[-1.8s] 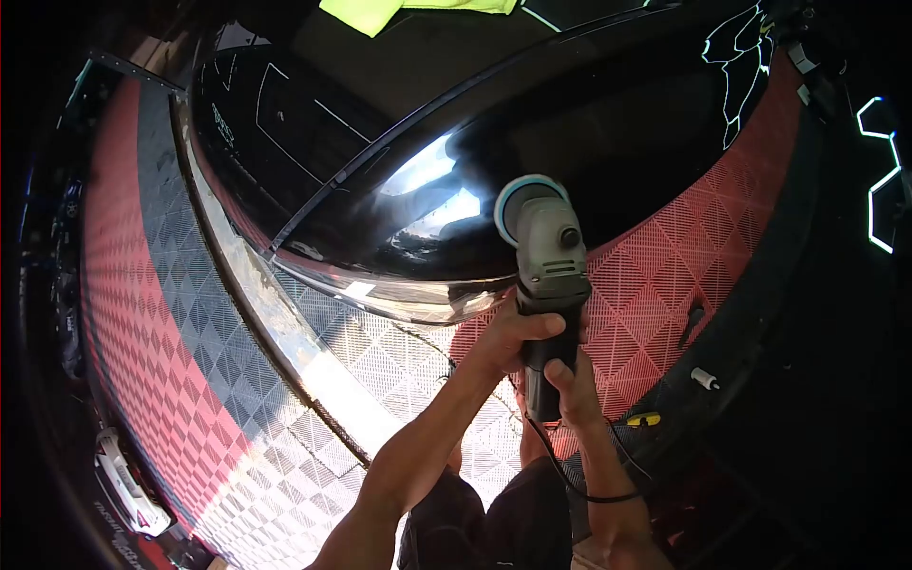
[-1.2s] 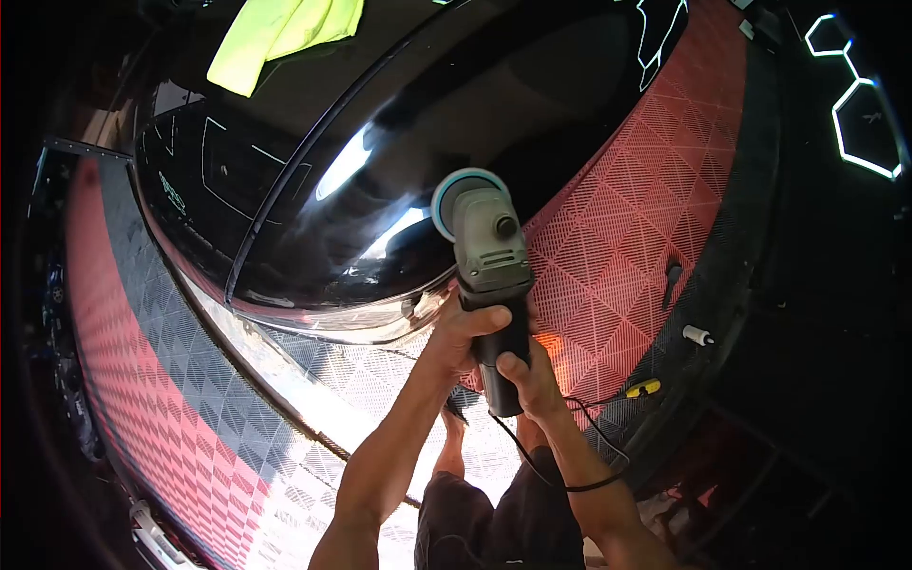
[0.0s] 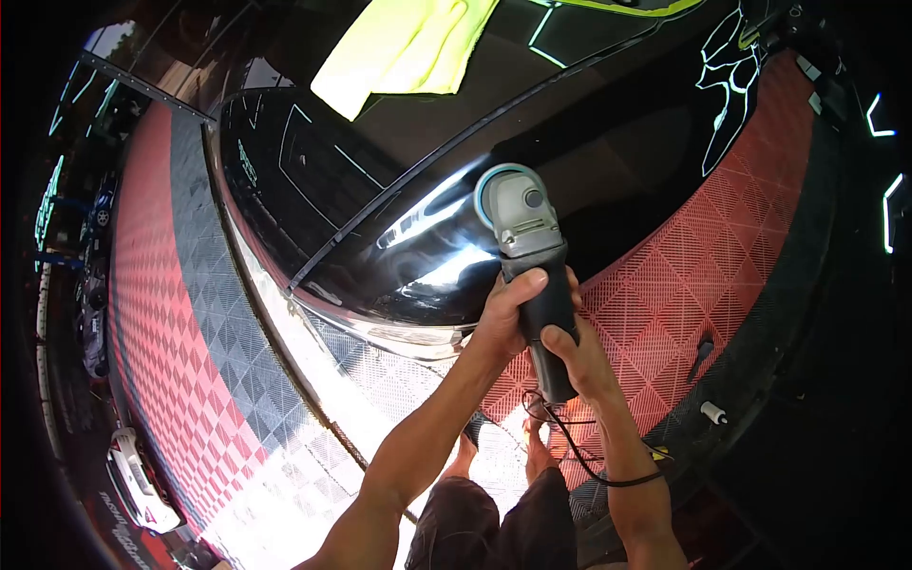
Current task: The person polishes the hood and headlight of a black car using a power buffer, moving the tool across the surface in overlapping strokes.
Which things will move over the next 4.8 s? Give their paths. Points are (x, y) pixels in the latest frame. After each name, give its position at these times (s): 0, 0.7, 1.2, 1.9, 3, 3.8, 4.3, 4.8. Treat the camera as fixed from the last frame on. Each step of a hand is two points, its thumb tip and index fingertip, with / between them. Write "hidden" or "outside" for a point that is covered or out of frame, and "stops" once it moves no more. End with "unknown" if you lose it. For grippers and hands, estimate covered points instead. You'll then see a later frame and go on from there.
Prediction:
grey and black power buffer with blue pad: (530, 249) (479, 228) (361, 299) (303, 331) (329, 339) (323, 343) (340, 349) (317, 338)
left hand: (534, 274)/(560, 255) (480, 248)/(516, 241) (343, 322)/(385, 295) (289, 348)/(316, 322) (307, 364)/(333, 331) (307, 367)/(332, 334) (316, 375)/(346, 339) (301, 363)/(330, 331)
right hand: (546, 329)/(538, 326) (505, 307)/(507, 308) (390, 358)/(411, 349) (319, 374)/(338, 347) (349, 391)/(373, 360) (355, 392)/(366, 356) (373, 401)/(382, 364) (339, 389)/(361, 356)

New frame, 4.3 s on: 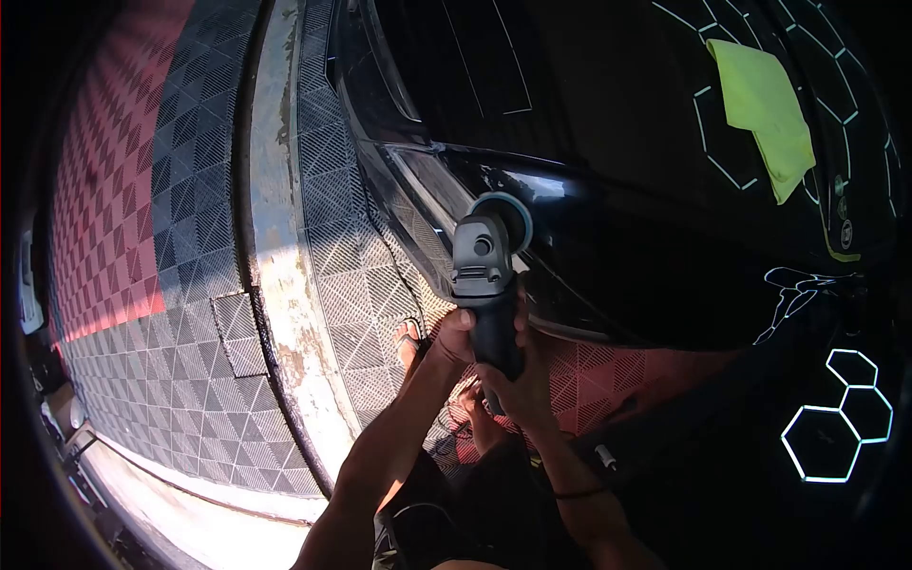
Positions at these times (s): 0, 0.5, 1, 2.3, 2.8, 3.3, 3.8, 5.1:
grey and black power buffer with blue pad: (484, 285) (463, 254) (550, 316) (541, 325) (553, 328) (524, 270) (543, 270) (617, 336)
left hand: (464, 319)/(521, 287) (443, 288)/(504, 262) (525, 354)/(564, 328) (522, 380)/(546, 332) (543, 384)/(548, 347) (494, 330)/(502, 299) (512, 316)/(514, 288) (601, 372)/(588, 331)
right hand: (486, 367)/(515, 326) (456, 338)/(490, 303) (524, 389)/(540, 361) (467, 374)/(509, 342) (490, 387)/(496, 325) (436, 277)/(458, 250) (462, 253)/(492, 242) (563, 348)/(563, 306)

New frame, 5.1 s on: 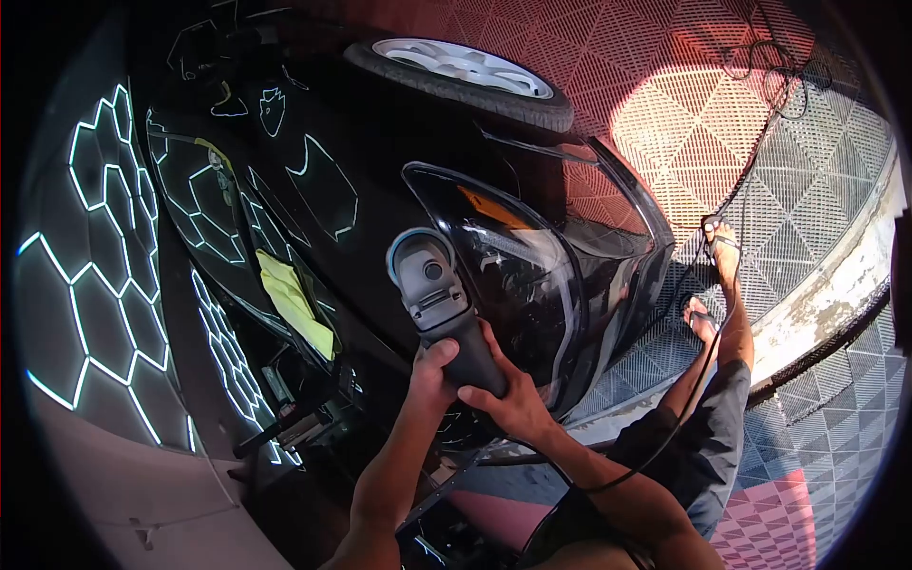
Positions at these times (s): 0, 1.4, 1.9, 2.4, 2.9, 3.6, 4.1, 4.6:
grey and black power buffer with blue pad: (439, 311) (458, 354) (498, 407) (508, 426) (492, 400) (482, 382) (462, 350) (455, 345)
left hand: (448, 343)/(471, 312) (475, 396)/(490, 353) (516, 447)/(522, 412) (525, 461)/(528, 431) (503, 437)/(518, 401) (490, 418)/(514, 391) (463, 378)/(490, 345) (455, 375)/(484, 341)
right hand: (465, 394)/(488, 328) (482, 426)/(503, 365) (509, 461)/(523, 410) (520, 473)/(525, 431) (508, 455)/(523, 403) (502, 436)/(510, 400) (482, 416)/(489, 374) (476, 419)/(482, 382)

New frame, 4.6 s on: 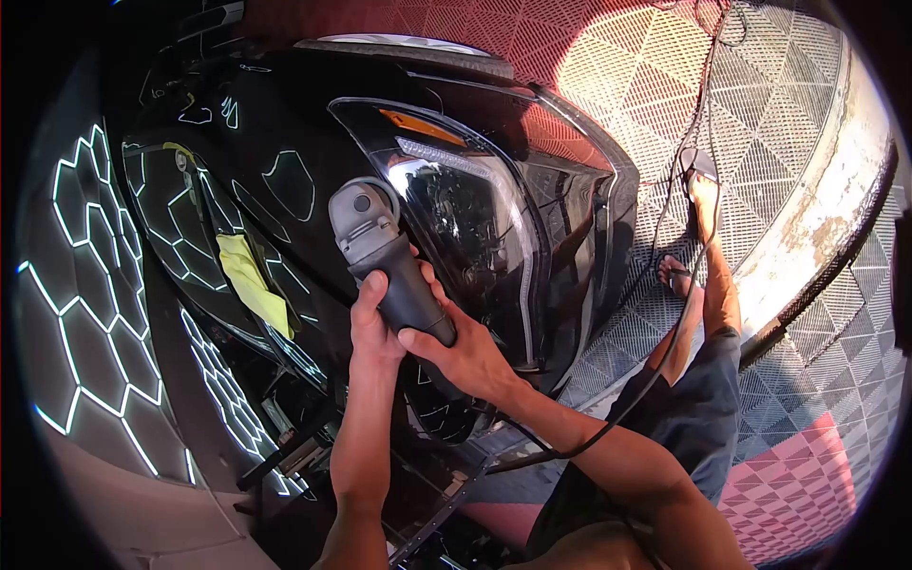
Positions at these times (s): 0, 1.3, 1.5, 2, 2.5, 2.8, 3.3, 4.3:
grey and black power buffer with blue pad: (379, 254) (333, 141) (343, 138) (349, 179) (432, 202) (397, 211) (346, 247) (479, 297)
left hand: (374, 276)/(413, 249) (308, 136)/(350, 119) (324, 138)/(361, 125) (329, 200)/(361, 152) (384, 258)/(406, 209) (392, 230)/(407, 188) (335, 269)/(352, 223) (480, 338)/(474, 283)
right hand: (411, 341)/(429, 315) (380, 159)/(418, 188) (393, 152)/(442, 179) (390, 208)/(427, 184) (493, 254)/(490, 191) (452, 245)/(470, 221) (379, 271)/(434, 249) (544, 309)/(519, 248)

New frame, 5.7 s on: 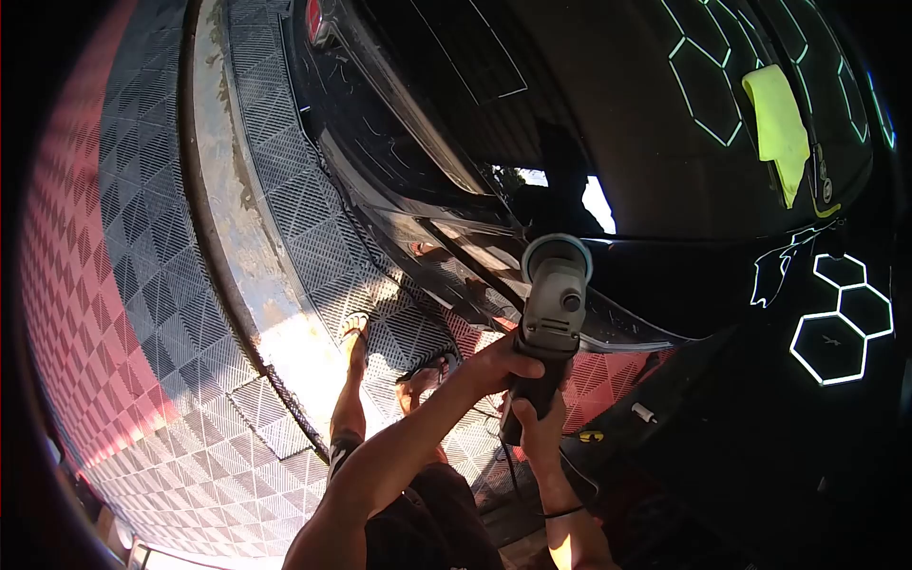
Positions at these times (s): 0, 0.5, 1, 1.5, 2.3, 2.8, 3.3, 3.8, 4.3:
grey and black power buffer with blue pad: (550, 328) (629, 325) (694, 326) (748, 314) (647, 340) (714, 345) (652, 356) (559, 320) (574, 326)
left hand: (537, 370)/(566, 347) (631, 374)/(639, 347) (708, 361)/(704, 346) (762, 338)/(751, 334) (672, 390)/(673, 367) (721, 374)/(710, 363) (667, 398)/(664, 378) (580, 385)/(590, 353) (597, 387)/(598, 360)
right hand: (511, 403)/(545, 363) (600, 403)/(576, 387) (676, 399)/(633, 390) (739, 376)/(692, 377) (620, 409)/(603, 368) (694, 400)/(657, 384) (612, 407)/(578, 383) (496, 383)/(509, 352) (503, 378)/(508, 362)

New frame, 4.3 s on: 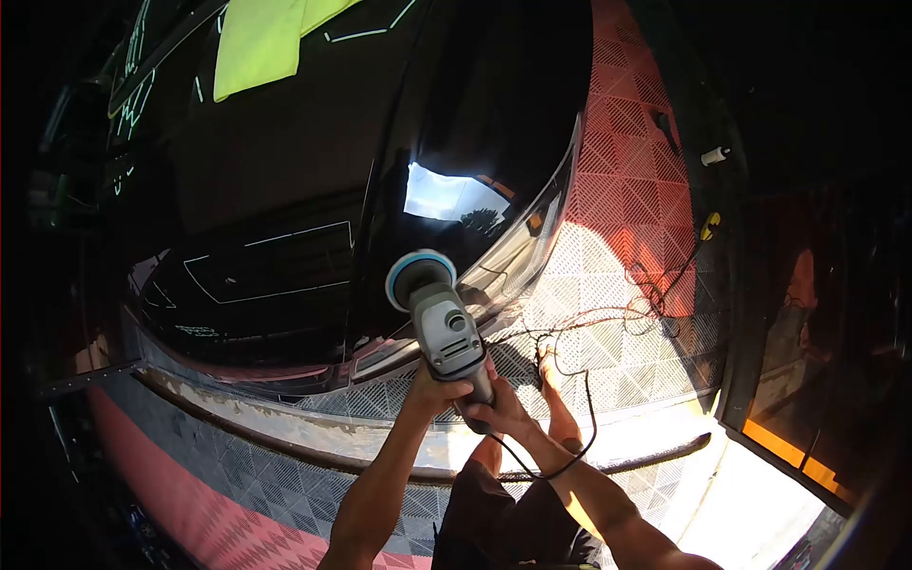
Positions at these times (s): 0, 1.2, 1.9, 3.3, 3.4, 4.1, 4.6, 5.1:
grey and black power buffer with blue pad: (447, 338) (565, 141) (496, 192) (594, 185) (575, 216) (524, 101) (496, 203) (492, 72)
left hand: (469, 387)/(478, 343) (603, 155)/(601, 156) (546, 201)/(537, 166) (645, 204)/(611, 187) (640, 217)/(612, 191) (574, 102)/(563, 84) (539, 212)/(519, 166) (523, 64)/(530, 60)
right hand: (463, 411)/(472, 385) (624, 216)/(594, 238) (592, 227)/(577, 221) (657, 239)/(622, 244) (651, 256)/(616, 247) (620, 123)/(611, 145) (595, 228)/(568, 197) (590, 99)/(580, 139)

